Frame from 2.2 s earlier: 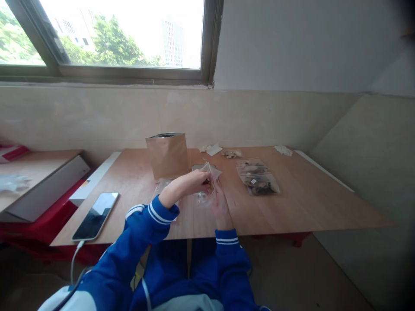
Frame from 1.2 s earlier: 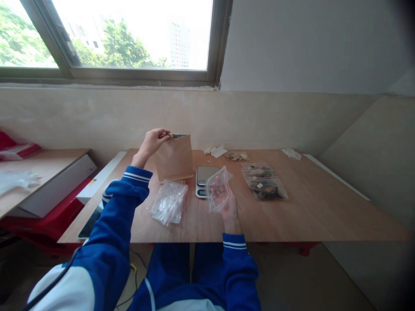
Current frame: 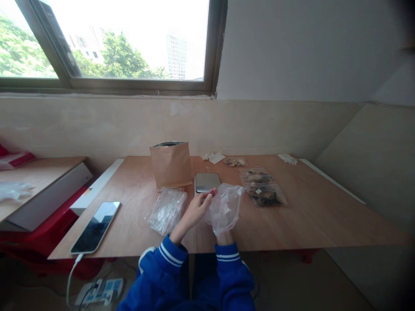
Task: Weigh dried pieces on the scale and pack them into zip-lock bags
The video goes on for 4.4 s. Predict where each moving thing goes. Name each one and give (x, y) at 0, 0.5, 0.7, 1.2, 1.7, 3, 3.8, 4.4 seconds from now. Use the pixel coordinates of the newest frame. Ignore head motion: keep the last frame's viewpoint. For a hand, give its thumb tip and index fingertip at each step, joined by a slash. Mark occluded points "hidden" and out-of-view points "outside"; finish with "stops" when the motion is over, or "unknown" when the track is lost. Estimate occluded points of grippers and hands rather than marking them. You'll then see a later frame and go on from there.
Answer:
clear zip-lock bag: (225, 208) (207, 209) (194, 205) (170, 208) (161, 203) stops
clear zip-lock bag with white label: (266, 196) (266, 196) (266, 196) (266, 196) (266, 196) (206, 199) (181, 196) (187, 193)
left hand: (212, 195)/(215, 196) (204, 203)/(201, 205) (191, 200)/(188, 201) (163, 197)/(162, 200) (165, 202)/(171, 193) (196, 199)/(195, 192) (182, 192)/(184, 196) (190, 192)/(192, 200)

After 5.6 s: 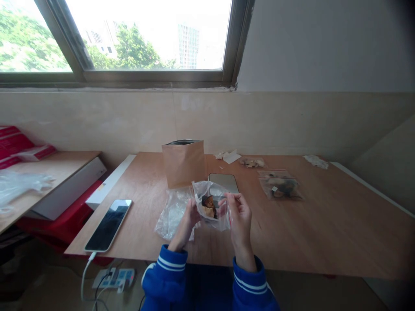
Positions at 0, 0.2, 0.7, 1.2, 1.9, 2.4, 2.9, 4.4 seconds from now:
clear zip-lock bag with white label: (211, 206) (205, 205) (186, 195) (186, 197) stops
brown dried pieces: (207, 210) (201, 207) (186, 194) (186, 195) (187, 181) hidden hidden hidden
left hand: (195, 199)/(207, 200) (192, 195)/(204, 196) (178, 189)/(188, 187) (181, 194)/(182, 190) (172, 192)/(181, 191) stops
right hand: (227, 193)/(224, 198) (222, 195)/(226, 192) (190, 193)/(183, 188) (179, 199)/(178, 193) (189, 173)/(184, 172) (176, 135)/(171, 139) (172, 144)/(171, 145) (184, 211)/(178, 198)

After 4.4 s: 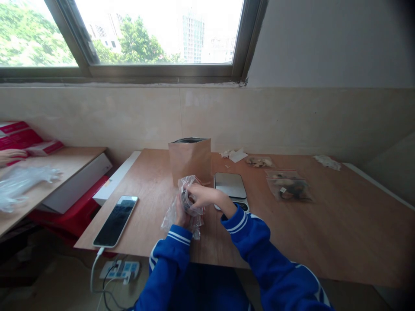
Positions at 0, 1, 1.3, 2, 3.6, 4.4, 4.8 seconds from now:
dark reddish dried pieces: (190, 196) (193, 196) (196, 185) (194, 138) hidden hidden hidden
small tan dried pieces: hidden hidden hidden hidden hidden (195, 150) (195, 139)
right hand: (191, 210)/(184, 197) (192, 204)/(189, 201) (194, 189)/(191, 185) (190, 139)/(190, 139) (197, 212)/(196, 212) (199, 151)/(193, 148) (198, 139)/(193, 142)

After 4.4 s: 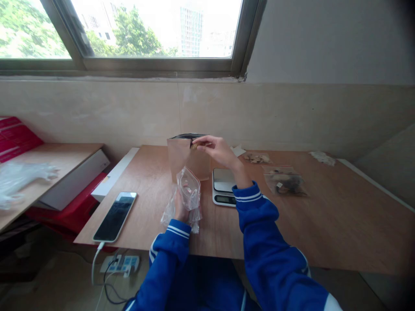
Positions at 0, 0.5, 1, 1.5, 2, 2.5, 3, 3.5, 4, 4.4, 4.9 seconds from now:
clear zip-lock bag with white label: hidden (189, 190) (192, 192) (199, 196) (211, 191) (193, 202) (185, 211) stops
clear zip-lock bag with red seal: (285, 182) (285, 182) (285, 182) (285, 182) (285, 182) (285, 182) (287, 182) (290, 216) (229, 200) (210, 199) (209, 202)
small tan dried pieces: (194, 145) (194, 135) hidden hidden hidden hidden hidden hidden hidden hidden hidden
black and brown dried slices: hidden hidden hidden hidden hidden hidden hidden (279, 227) (225, 218) hidden hidden
right hand: (198, 147)/(192, 143) (196, 135)/(191, 138) (196, 135)/(193, 137) (200, 162)/(197, 162) (212, 182)/(211, 182) (251, 186)/(249, 185) (273, 189)/(273, 189) (329, 214)/(331, 217) (232, 197)/(247, 184) (212, 203)/(208, 195) (214, 204)/(209, 192)

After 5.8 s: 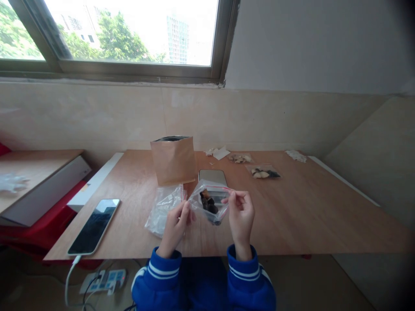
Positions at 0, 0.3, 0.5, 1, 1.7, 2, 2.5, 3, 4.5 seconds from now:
clear zip-lock bag with red seal: (210, 201) (202, 197) (187, 195) (179, 192) (176, 194) (177, 195) (173, 192) stops
black and brown dried slices: (207, 201) (200, 200) (185, 200) (182, 195) (179, 190) (179, 190) (177, 184) (175, 185) (172, 133)
left hand: (187, 202)/(190, 220) (180, 197)/(194, 196) (173, 194)/(188, 193) (170, 187)/(178, 186) (170, 188)/(178, 188) (169, 188)/(177, 188) (164, 188)/(172, 183) (164, 189)/(174, 187) (166, 189)/(175, 187)
right hand: (232, 192)/(233, 197) (224, 188)/(220, 193) (208, 187)/(205, 186) (181, 187)/(175, 182) (173, 195)/(175, 185) (174, 194)/(170, 188) (176, 185)/(171, 180) (170, 187)/(167, 182) (171, 134)/(167, 130)

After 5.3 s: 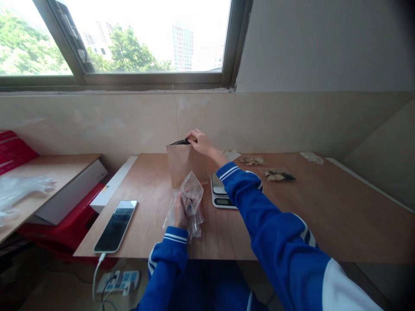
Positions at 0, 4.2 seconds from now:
right hand: (190, 140)/(186, 139) (197, 181)/(200, 178)

